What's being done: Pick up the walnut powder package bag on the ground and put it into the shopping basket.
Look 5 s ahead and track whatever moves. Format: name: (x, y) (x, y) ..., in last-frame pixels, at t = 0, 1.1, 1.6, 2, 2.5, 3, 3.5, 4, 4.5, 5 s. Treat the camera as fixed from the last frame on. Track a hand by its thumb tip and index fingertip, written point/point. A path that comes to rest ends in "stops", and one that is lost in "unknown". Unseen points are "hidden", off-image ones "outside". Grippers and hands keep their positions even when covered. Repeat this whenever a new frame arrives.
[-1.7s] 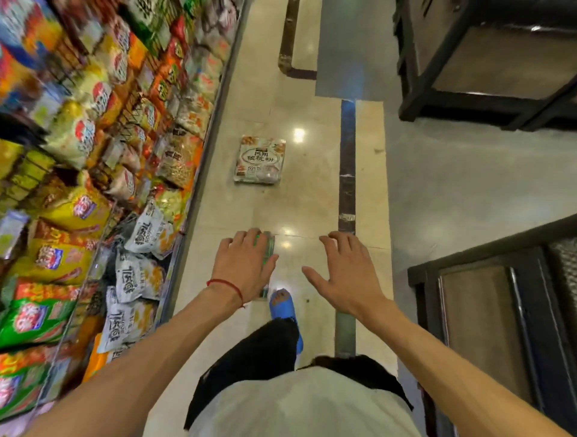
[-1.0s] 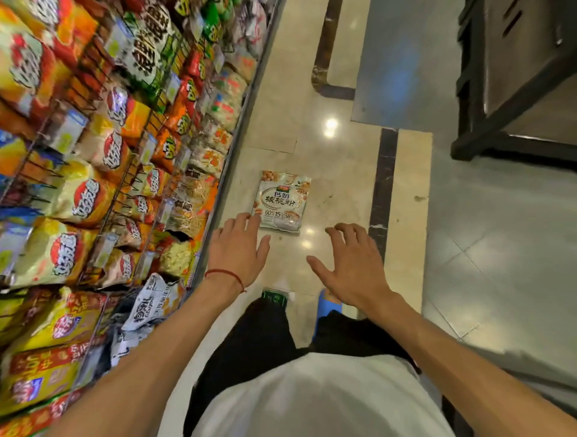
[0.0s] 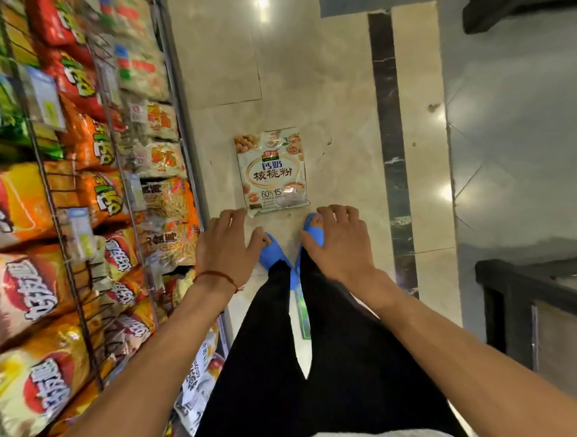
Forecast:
white walnut powder bag: (271, 171) (270, 168) (270, 168) (269, 180) (257, 193) (226, 178) (221, 219) (240, 435) outside outside
left hand: (258, 228)/(243, 212) (259, 184)/(250, 188) (261, 184)/(252, 187) (259, 200)/(251, 201) (235, 222)/(219, 226) (205, 230)/(190, 234) (232, 288)/(227, 295) outside outside outside
right hand: (304, 231)/(321, 217) (293, 175)/(299, 182) (292, 180)/(295, 184) (289, 192)/(293, 194) (289, 208)/(292, 208) (282, 195)/(287, 182) (295, 203)/(285, 188) (298, 398)/(283, 378) outside outside

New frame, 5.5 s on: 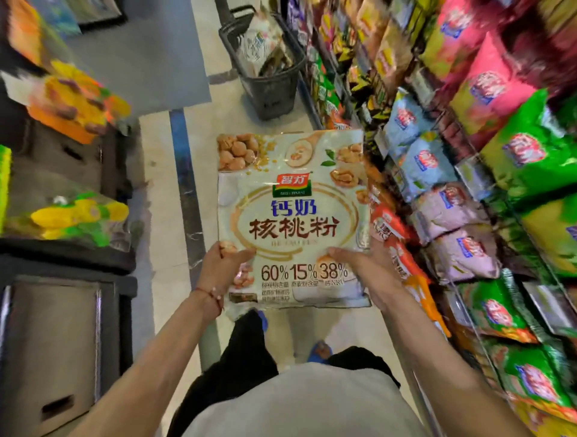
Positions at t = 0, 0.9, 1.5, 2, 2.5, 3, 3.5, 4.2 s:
white walnut powder bag: (293, 219) (208, 49) outside outside outside outside (259, 20) (263, 42)
left hand: (256, 252)/(243, 251) (179, 72)/(170, 75) outside outside outside outside (238, 20)/(241, 16) (243, 41)/(246, 34)
right hand: (327, 252)/(334, 236) (227, 69)/(233, 62) outside outside outside (232, 8)/(242, 13) (247, 29)/(258, 42) (251, 57)/(260, 62)

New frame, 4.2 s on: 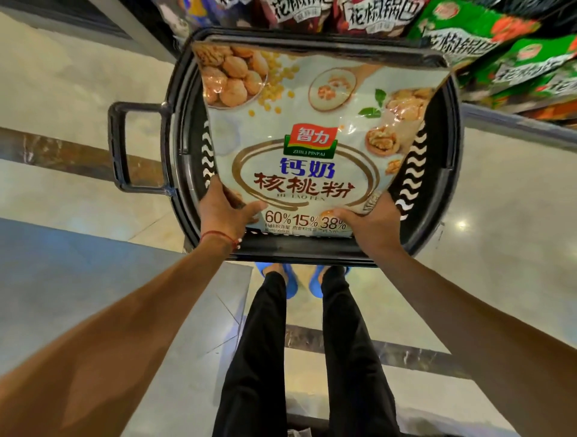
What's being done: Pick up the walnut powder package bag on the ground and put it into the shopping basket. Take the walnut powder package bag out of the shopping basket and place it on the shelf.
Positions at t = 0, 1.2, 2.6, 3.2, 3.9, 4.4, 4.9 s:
white walnut powder bag: (309, 155) (312, 164) (312, 164) (312, 164) (304, 154) (305, 184) outside
black plastic shopping basket: (311, 151) (311, 151) (311, 151) (311, 151) (300, 167) (333, 192) outside
left hand: (263, 204)/(238, 183) outside/(156, 417) unknown
right hand: (337, 212)/(360, 192) outside unknown

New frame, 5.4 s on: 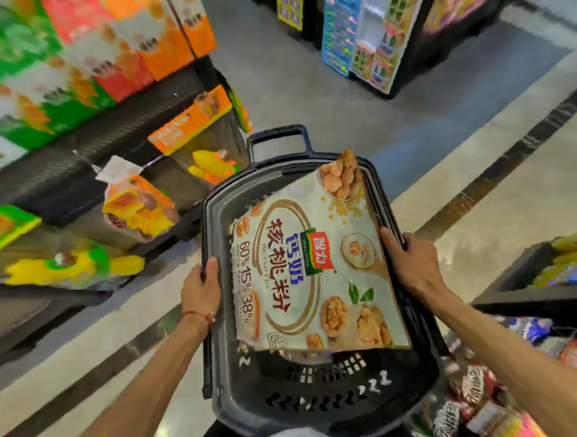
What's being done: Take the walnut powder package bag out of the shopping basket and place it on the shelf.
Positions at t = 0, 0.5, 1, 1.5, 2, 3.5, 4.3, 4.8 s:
white walnut powder bag: (305, 257) (141, 336) outside outside outside outside outside outside
black plastic shopping basket: (316, 293) (182, 356) outside outside outside outside outside outside
left hand: (210, 256)/(216, 268) (45, 418)/(76, 429) outside outside outside outside outside outside
right hand: (385, 227)/(395, 259) (194, 251)/(219, 269) outside outside outside outside outside outside

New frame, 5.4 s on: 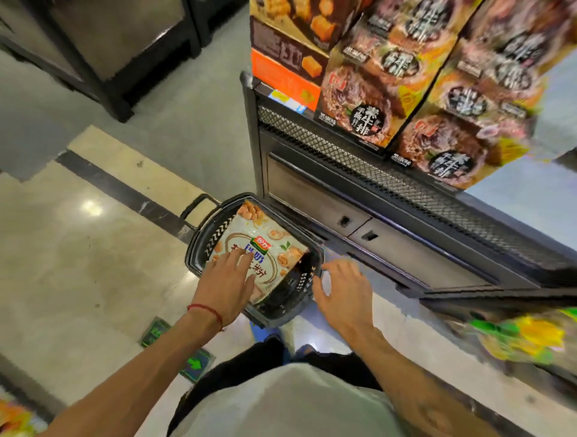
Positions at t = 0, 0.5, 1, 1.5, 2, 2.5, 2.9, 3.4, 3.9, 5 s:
white walnut powder bag: (256, 250) (256, 250) (256, 250) (256, 250) (259, 250) (266, 243) (264, 246) (303, 301) (419, 360) outside
left hand: (252, 276)/(248, 256) (247, 291)/(248, 271) (204, 261)/(210, 249) (217, 255)/(214, 244) (235, 249)/(229, 244) (236, 236)/(230, 234) (225, 235)/(228, 232) (252, 300)/(259, 271) (359, 375)/(355, 333) outside
right hand: (316, 279)/(323, 274) (313, 298)/(321, 292) (252, 285)/(261, 288) (253, 286)/(264, 284) (254, 274)/(272, 278) (263, 275)/(279, 279) (261, 288)/(277, 291) (287, 364)/(314, 361) outside outside

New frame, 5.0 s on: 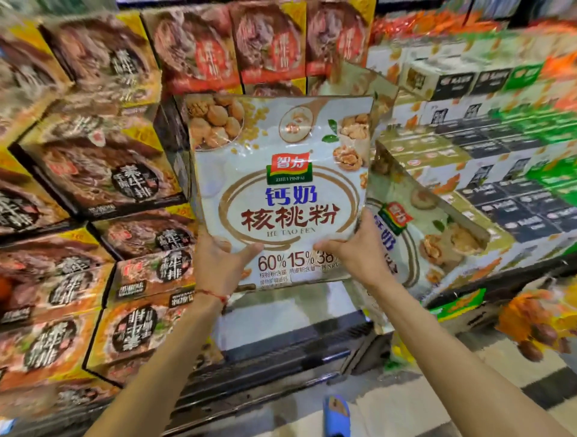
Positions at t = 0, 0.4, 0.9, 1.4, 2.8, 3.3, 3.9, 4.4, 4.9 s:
white walnut powder bag: (287, 192) (263, 142) (254, 130) (252, 137) (246, 136) (246, 136) (246, 136) hidden hidden
left hand: (261, 246)/(230, 233) (252, 173)/(225, 171) (239, 152)/(219, 146) (237, 156)/(215, 151) (263, 303)/(254, 284) outside outside outside outside
right hand: (316, 247)/(343, 215) (292, 172)/(313, 146) (272, 149)/(290, 129) (269, 152)/(285, 135) (298, 284)/(296, 276) outside outside outside outside

